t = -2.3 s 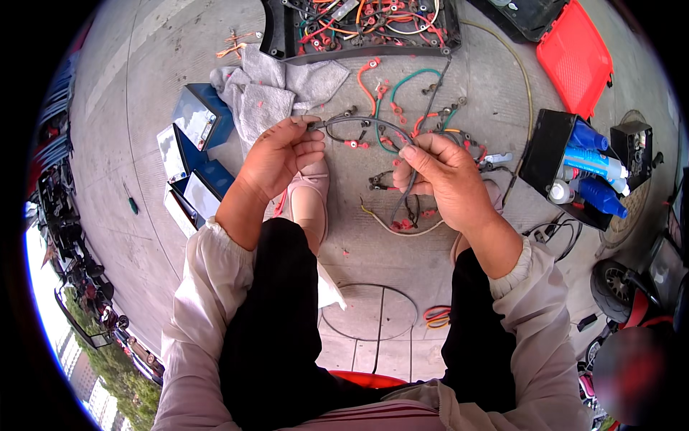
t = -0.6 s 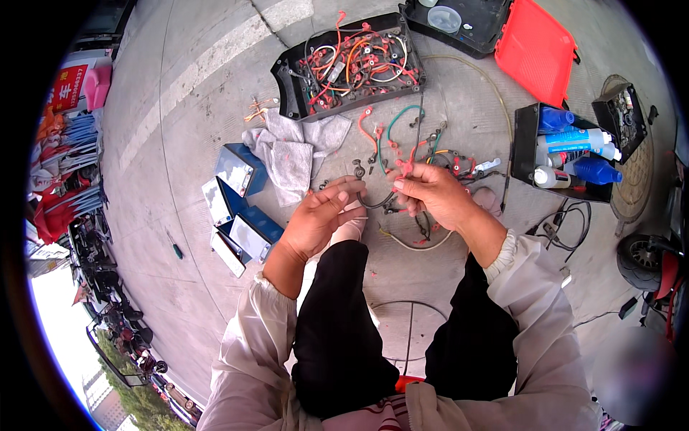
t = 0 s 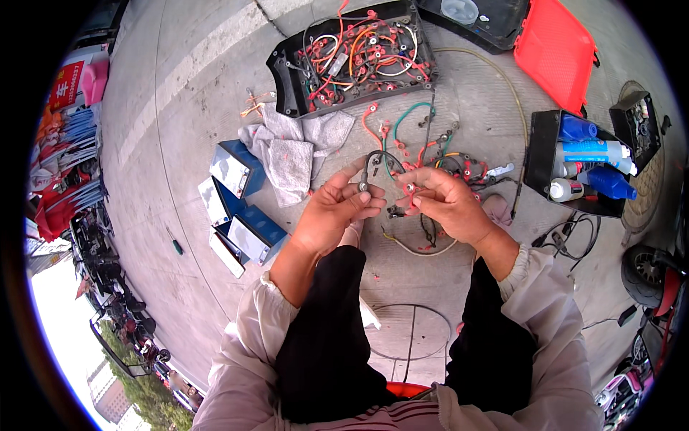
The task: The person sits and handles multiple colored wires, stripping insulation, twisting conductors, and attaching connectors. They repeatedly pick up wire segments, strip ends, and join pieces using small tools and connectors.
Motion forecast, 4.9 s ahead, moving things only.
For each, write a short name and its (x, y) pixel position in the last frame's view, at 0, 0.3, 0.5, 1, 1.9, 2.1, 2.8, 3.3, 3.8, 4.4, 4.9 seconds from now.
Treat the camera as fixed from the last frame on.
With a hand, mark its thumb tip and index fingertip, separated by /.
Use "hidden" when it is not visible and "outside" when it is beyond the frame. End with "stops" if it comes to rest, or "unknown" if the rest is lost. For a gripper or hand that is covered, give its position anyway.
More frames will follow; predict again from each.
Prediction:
long green cable with red terminal cap: (400, 178) (400, 178) (400, 178) (400, 178) (400, 178) (400, 178) (400, 178) (400, 178) (385, 189) (386, 261) (392, 253)
red-orange cable with red terminal cap: (340, 37) (340, 37) (340, 37) (340, 37) (364, 29) (363, 37) hidden hidden hidden hidden hidden
left hand: (365, 193)/(369, 166) (376, 199)/(378, 161) (369, 184)/(373, 154) (331, 104)/(326, 101) (348, 64)/(348, 44) (356, 92)/(365, 60) (362, 129)/(362, 131) (378, 133)/(373, 145) (373, 172)/(372, 174) (368, 246)/(370, 246) (357, 234)/(358, 234)
right hand: (418, 199)/(404, 178) (420, 199)/(406, 177) (428, 192)/(415, 167) (462, 182)/(452, 167) (483, 170)/(472, 165) (481, 173)/(471, 169) (477, 173)/(468, 171) (475, 174)/(465, 171) (451, 194)/(441, 196) (443, 191)/(430, 172) (471, 162)/(440, 188)

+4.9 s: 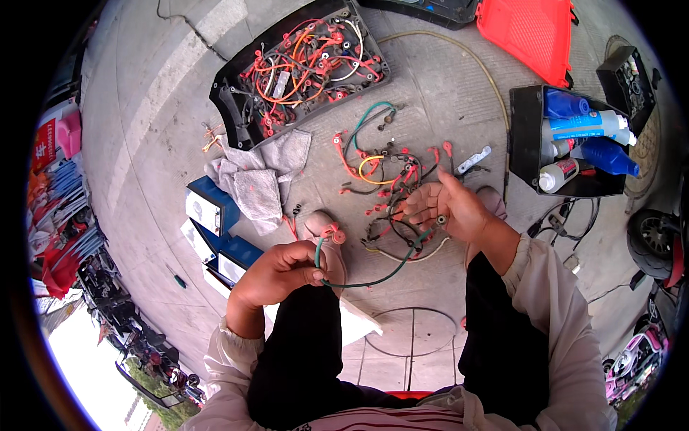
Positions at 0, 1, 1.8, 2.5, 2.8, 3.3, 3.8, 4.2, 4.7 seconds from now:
long green cable with red terminal cap: (364, 284) (360, 271) (355, 239) (342, 227) (338, 220) (303, 186) (286, 97) stops
gray cable with red terminal cap: hidden hidden hidden hidden hidden hidden (403, 179) (420, 186) (440, 175)
left hand: (323, 274)/(324, 273) (318, 240)/(325, 241) (309, 224)/(314, 225) (284, 213)/(289, 216) (276, 213)/(281, 216) (254, 182)/(265, 176) (286, 158)/(296, 155) (359, 187)/(368, 172) (370, 191)/(387, 183)
right hand: (442, 165)/(410, 200) (431, 190)/(406, 183) (432, 172)/(420, 164) (440, 199)/(428, 187) (432, 210)/(410, 216) (454, 167)/(429, 160) (413, 192)/(406, 177) (435, 175)/(414, 183) (442, 159)/(419, 165)

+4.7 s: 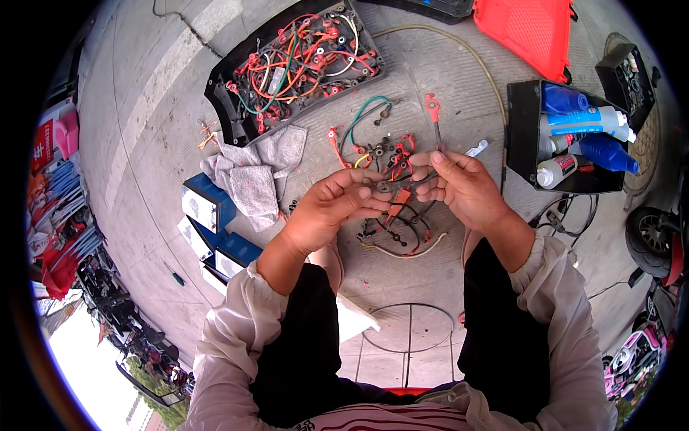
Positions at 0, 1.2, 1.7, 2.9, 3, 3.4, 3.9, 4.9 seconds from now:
gray cable with red terminal cap: (436, 170) (396, 140) (395, 141) (349, 220) (343, 234) (340, 242) (354, 166) hidden
long black cable with red terminal cap: hidden hidden hidden (414, 175) (414, 175) (414, 175) (408, 181) (401, 187)
left hand: (366, 187)/(382, 178) (337, 191)/(342, 170) (344, 182)/(352, 166) (335, 174)/(337, 165) (334, 172)/(332, 157) (336, 184)/(340, 172) (329, 193)/(336, 191) (383, 212)/(384, 208)
right hand: (438, 154)/(416, 160) (446, 163)/(414, 143) (448, 157)/(412, 144) (408, 240)/(364, 220) (409, 241)/(360, 231) (410, 244)/(359, 241) (415, 199)/(396, 181) (436, 182)/(427, 179)

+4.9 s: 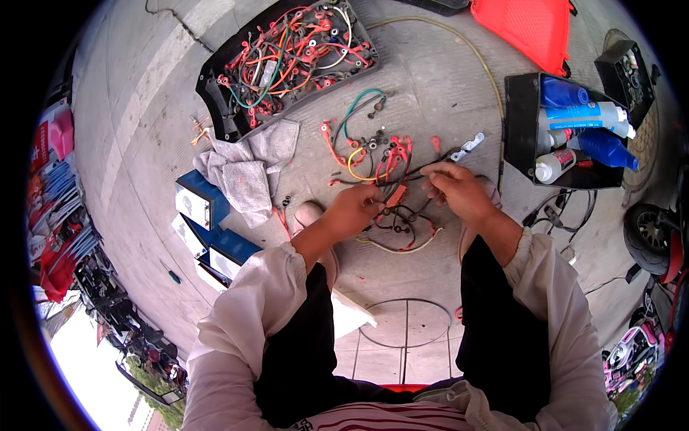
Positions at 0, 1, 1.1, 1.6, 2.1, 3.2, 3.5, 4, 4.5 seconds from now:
long black cable with red terminal cap: (396, 181) (362, 186) (354, 191) (375, 177) (365, 149) hidden hidden hidden hidden
left hand: (378, 207)/(379, 202) (353, 192)/(360, 193) (350, 193)/(358, 193) (354, 193)/(374, 194) (330, 176)/(351, 175) (353, 145)/(353, 125) (364, 142)/(355, 122) (303, 141)/(336, 133) (312, 144)/(343, 136)
right hand: (432, 176)/(423, 173) (434, 165)/(411, 141) (441, 157)/(420, 139) (458, 139)/(446, 142) (476, 128)/(447, 127) (452, 146)/(436, 148) (453, 147)/(438, 148) (432, 149)/(414, 139) (413, 177)/(391, 166)

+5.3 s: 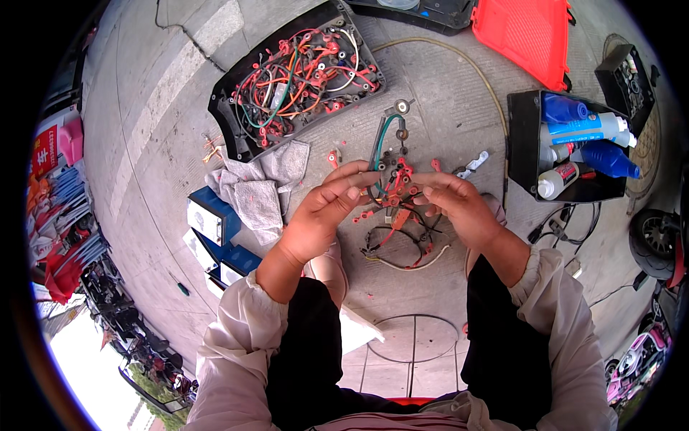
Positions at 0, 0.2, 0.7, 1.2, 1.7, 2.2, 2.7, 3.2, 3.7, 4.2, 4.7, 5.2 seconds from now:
teal and gray cable pair: (376, 153) (379, 157) (312, 115) (258, 78) stops
yellow cable with ring terminals: (360, 191) (360, 191) (360, 191) (360, 179) (373, 232) (372, 216) (373, 163) (283, 129) (246, 77) stops
short orange cable with ring terminals: (335, 163) (335, 163) (335, 163) (335, 163) (335, 163) (335, 163) (335, 163) (335, 163) (335, 163) (354, 185) (365, 179) (356, 165)
left hand: (355, 189)/(375, 179) (361, 195)/(377, 182) (291, 151)/(316, 130) (367, 186)/(363, 177) (348, 197)/(356, 196) (352, 203)/(360, 198) (363, 225)/(376, 218) (302, 160)/(307, 152) (237, 121)/(232, 108) (343, 158)/(341, 158) (361, 239)/(371, 232) (355, 227)/(360, 219)
right hand: (428, 189)/(414, 180) (432, 185)/(417, 177) (436, 183)/(423, 176) (435, 184)/(422, 181) (424, 198)/(409, 197) (424, 193)/(408, 189) (433, 193)/(414, 171) (438, 189)/(422, 161) (444, 183)/(426, 167) (444, 184)/(427, 176) (440, 195)/(415, 171) (439, 191)/(415, 170)

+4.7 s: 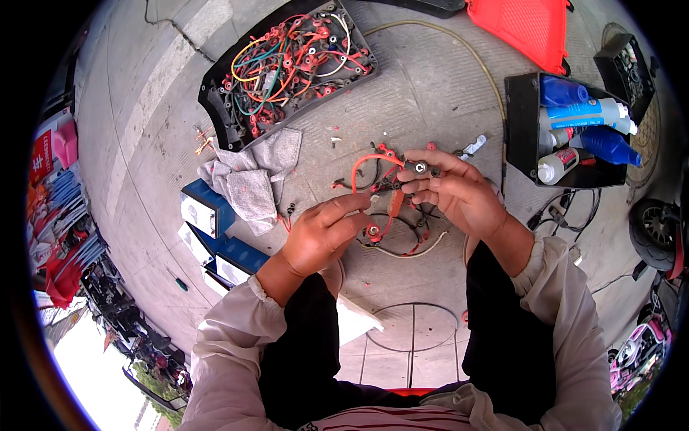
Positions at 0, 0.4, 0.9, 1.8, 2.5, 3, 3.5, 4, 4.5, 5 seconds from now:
short orange cable with ring terminals: (357, 164) (347, 149) hidden hidden hidden hidden hidden hidden hidden hidden
short dark gray cable with ring terminals: (374, 180) (374, 180) (374, 180) (408, 173) (406, 174) (408, 182) hidden hidden hidden hidden
black cable with red and black caps: hidden hidden (407, 184) (407, 184) (407, 184) (407, 184) (407, 184) (379, 190) (408, 190) (378, 150)
left hand: (356, 227)/(365, 219) (349, 214)/(354, 206) (331, 147)/(329, 135) (355, 159)/(357, 163) (350, 153)/(353, 160) (351, 172)/(364, 177) (273, 273)/(280, 271) (324, 186)/(335, 178) (367, 215)/(389, 222) (351, 195)/(350, 181)
right hand: (436, 179)/(410, 155) (435, 175)/(410, 154) (456, 158)/(435, 146) (419, 182)/(405, 175) (424, 184)/(404, 183) (423, 185)/(406, 179) (423, 201)/(410, 189) (416, 189)/(397, 184) (450, 157)/(425, 147) (449, 163)/(441, 157)

